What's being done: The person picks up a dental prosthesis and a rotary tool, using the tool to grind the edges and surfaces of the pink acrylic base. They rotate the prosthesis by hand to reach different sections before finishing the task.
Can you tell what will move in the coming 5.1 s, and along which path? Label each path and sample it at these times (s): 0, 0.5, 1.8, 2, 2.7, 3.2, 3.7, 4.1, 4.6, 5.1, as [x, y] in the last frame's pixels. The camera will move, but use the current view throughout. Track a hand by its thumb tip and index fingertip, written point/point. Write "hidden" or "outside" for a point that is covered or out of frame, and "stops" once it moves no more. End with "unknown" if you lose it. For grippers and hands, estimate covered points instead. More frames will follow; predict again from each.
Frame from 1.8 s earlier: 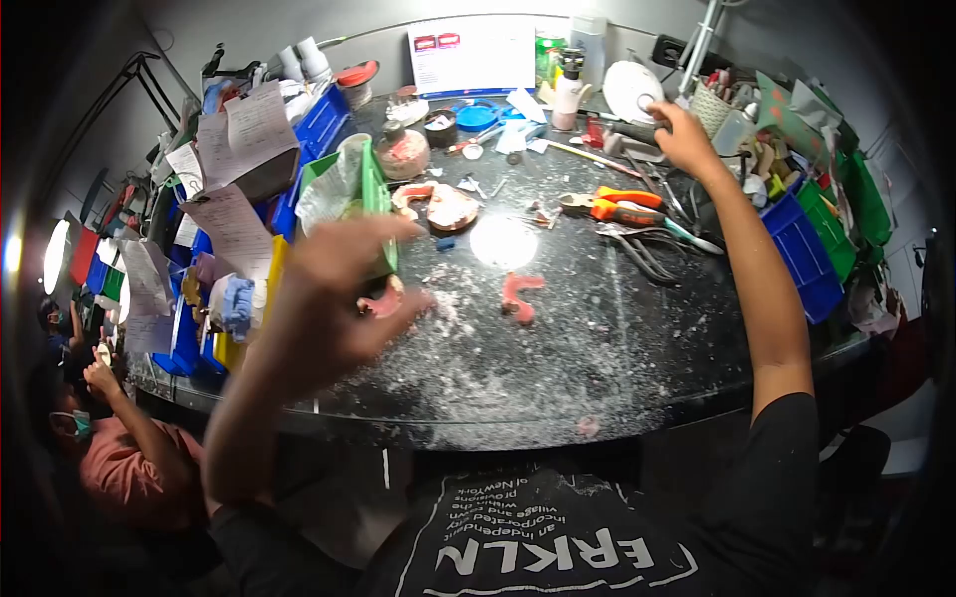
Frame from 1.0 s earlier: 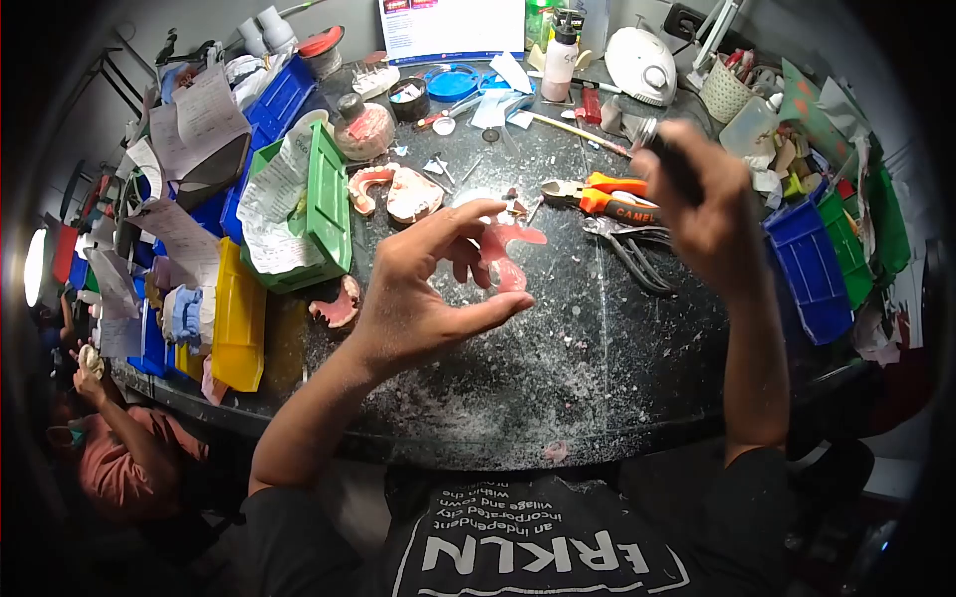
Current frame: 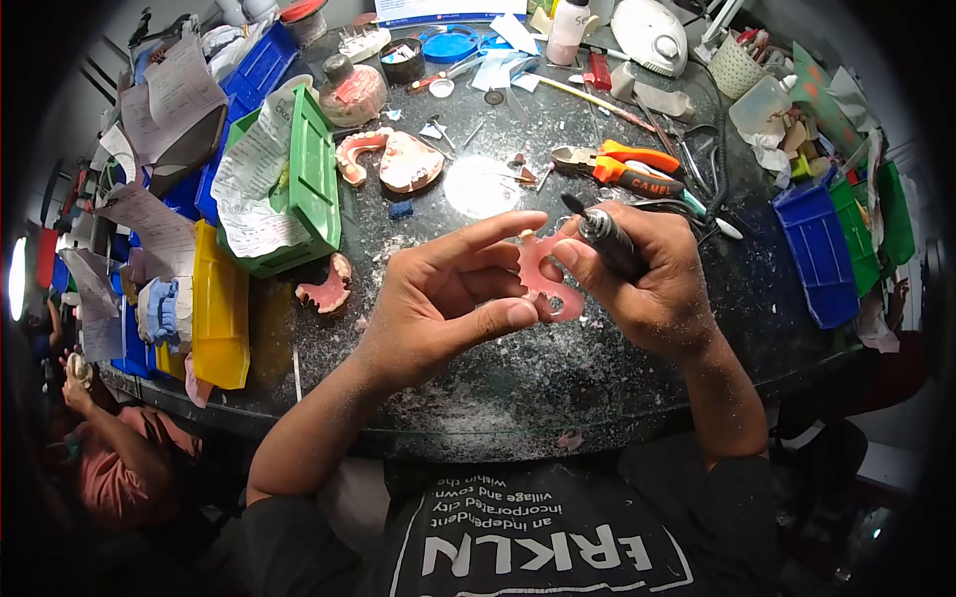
pink acrylic partial denture: [541, 275] [522, 252] [534, 258] [534, 260] [538, 254] [539, 253] [536, 250] [533, 250] [533, 257] [534, 264]
black rotary grinding handpiece: [609, 242] [585, 247] [577, 257] [577, 263] [574, 276] [576, 271] [576, 267] stops
left hand: [534, 311]/[538, 214] [522, 282]/[509, 200] [524, 294]/[518, 212] stops
right hand: [570, 257]/[570, 240] [526, 320]/[591, 255] [524, 316]/[586, 271] [526, 316]/[585, 271] [524, 321]/[575, 277] [525, 318]/[575, 275] [525, 320]/[577, 276] [527, 317]/[577, 270] [523, 318]/[584, 276] [526, 315]/[593, 276]

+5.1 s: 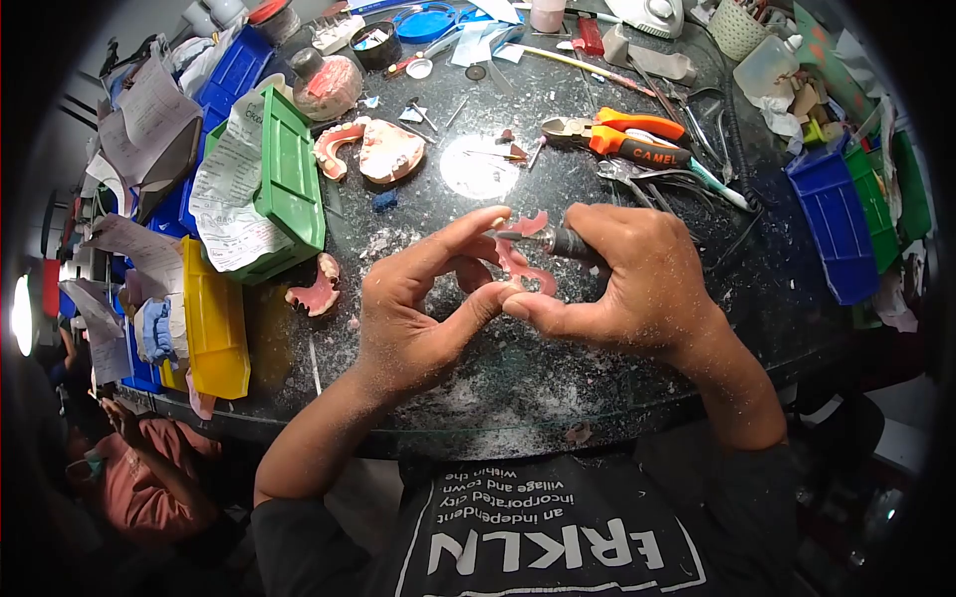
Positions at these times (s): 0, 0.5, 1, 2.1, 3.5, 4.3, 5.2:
pink acrylic partial denture: [517, 257] [512, 263] [515, 264] [512, 292] [524, 282] [524, 284] [510, 291]
black rotary grinding handpiece: [572, 245] [569, 285] [596, 246] [587, 296] [574, 297] [574, 299] [593, 274]
left hand: [513, 292]/[501, 203] [520, 301]/[506, 228] [500, 279]/[501, 253] [475, 265]/[513, 259] [512, 305]/[529, 281] [512, 312]/[520, 290] [499, 307]/[506, 290]
right hand: [517, 309]/[592, 261] [536, 302]/[533, 258] [547, 275]/[556, 224] [533, 280]/[532, 255] [518, 325]/[592, 283] [515, 333]/[587, 283] [514, 327]/[604, 279]

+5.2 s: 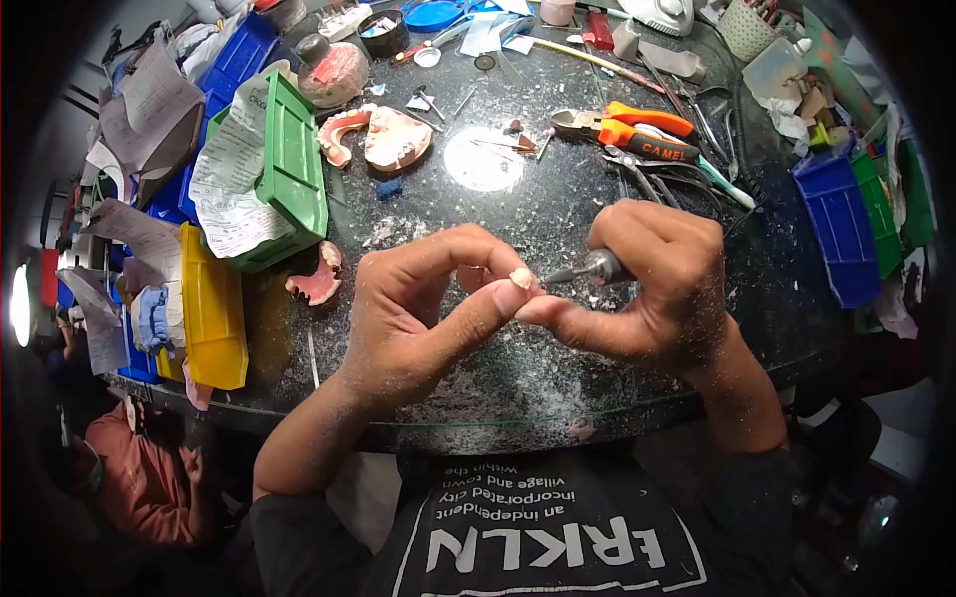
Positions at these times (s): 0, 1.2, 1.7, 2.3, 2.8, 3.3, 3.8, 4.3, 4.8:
pink acrylic partial denture: [521, 282] [524, 311] [526, 314] [526, 319] [527, 320] [540, 302] [542, 274] [545, 231] [546, 233]
black rotary grinding handpiece: [605, 267] [580, 304] [579, 309] [582, 312] [586, 309] [612, 306] [630, 304] [583, 283] [583, 282]
left hand: [510, 298]/[517, 281] [514, 324]/[516, 318] [513, 321]/[519, 312] [517, 328]/[519, 318] [520, 330]/[520, 313] [525, 321]/[528, 299] [515, 297]/[527, 273] [506, 301]/[507, 274] [510, 302]/[508, 277]
right hand: [524, 319]/[616, 272] [515, 349]/[603, 300] [516, 347]/[606, 301] [517, 348]/[609, 301] [518, 351]/[608, 299] [542, 323]/[592, 275] [565, 269]/[578, 226] [529, 318]/[587, 280] [512, 322]/[592, 286]

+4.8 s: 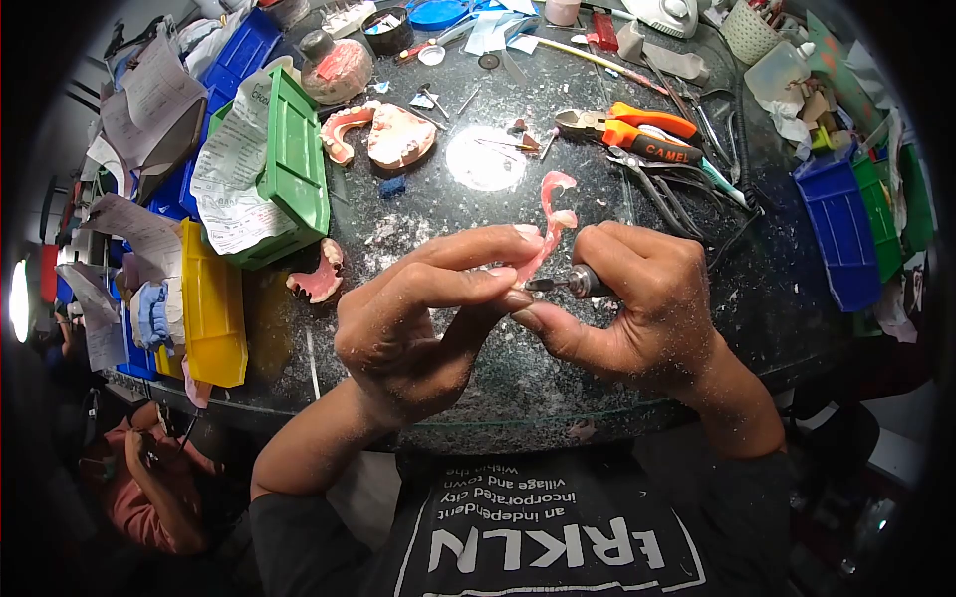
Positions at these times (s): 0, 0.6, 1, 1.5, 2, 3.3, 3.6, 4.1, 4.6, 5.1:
pink acrylic partial denture: [551, 233] [535, 272] [535, 283] [537, 282] [538, 281] [536, 326] [523, 259] [491, 257] [498, 264] [503, 265]
black rotary grinding handpiece: [587, 282] [603, 306] [595, 266] [595, 277] [587, 287] [652, 336] [638, 261] [588, 253] [588, 259] [593, 259]
left hand: [514, 301]/[513, 276] [526, 293]/[523, 250] [527, 299]/[526, 265] unknown
right hand: [516, 322]/[596, 287] [556, 282]/[557, 257] [530, 316]/[598, 267] [526, 323]/[600, 279] [519, 324]/[596, 281] [581, 323]/[569, 294] [576, 305]/[589, 224] [521, 352]/[601, 261] [521, 366]/[601, 268] [531, 363]/[601, 261]

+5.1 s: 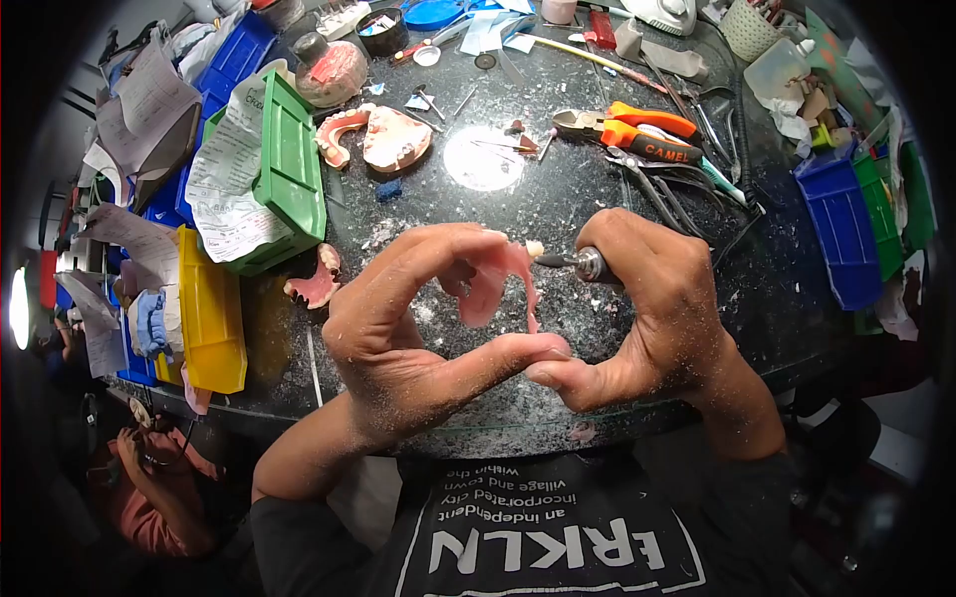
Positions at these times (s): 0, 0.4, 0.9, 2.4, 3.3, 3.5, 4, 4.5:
pink acrylic partial denture: [499, 272] [503, 275] [502, 274] [502, 275] [486, 265] [487, 264] [528, 286] [528, 326]
black rotary grinding handpiece: [592, 264] [595, 269] [596, 269] [597, 268] [579, 264] [578, 265] [604, 326] [628, 386]
left hand: [538, 352]/[501, 234] [544, 366]/[507, 238] [542, 366]/[505, 238] [543, 369]/[505, 234] [530, 328]/[478, 227] [529, 330]/[480, 228] [549, 343]/[515, 208] [515, 304]/[529, 255]
right hand: [528, 370]/[600, 266] [530, 377]/[603, 269] [530, 375]/[602, 264] [526, 377]/[601, 271] [519, 360]/[586, 264] [520, 365]/[586, 264] [548, 313]/[557, 257] [546, 332]/[556, 299]

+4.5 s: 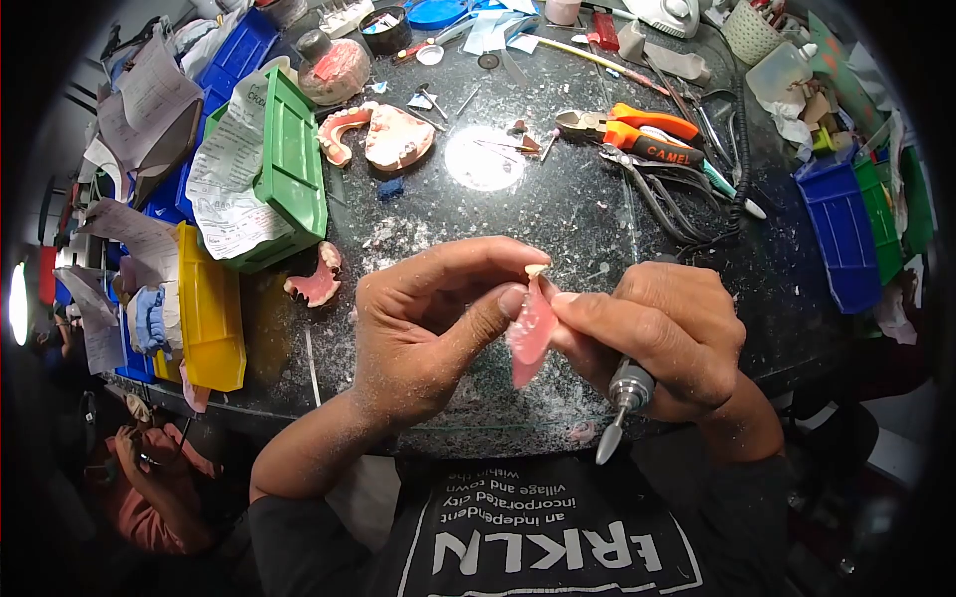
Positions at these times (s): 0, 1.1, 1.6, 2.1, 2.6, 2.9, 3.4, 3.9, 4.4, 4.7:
pink acrylic partial denture: [530, 325] [539, 327] [543, 326] [543, 325] [543, 326] [505, 270] [511, 285] [530, 280] [529, 283] [507, 282]
black rotary grinding handpiece: [630, 387] [592, 286] [593, 286] [594, 284] [592, 286] [632, 250] [607, 325] [617, 322] [614, 306] [598, 279]
left hand: [517, 304]/[532, 255] [513, 320]/[519, 267] [519, 320]/[522, 273] [516, 317]/[520, 269] [518, 315]/[518, 267] [483, 275]/[479, 237] [516, 303]/[507, 254] [511, 304]/[521, 267] [533, 319]/[534, 225] [522, 307]/[489, 258]
right hand: [548, 332]/[560, 298] [532, 342]/[596, 284] [537, 329]/[598, 281] [520, 344]/[600, 286] [516, 350]/[599, 286] [555, 323]/[586, 229] [567, 307]/[559, 280] [577, 301]/[564, 270] [575, 298]/[547, 224] [536, 336]/[607, 279]

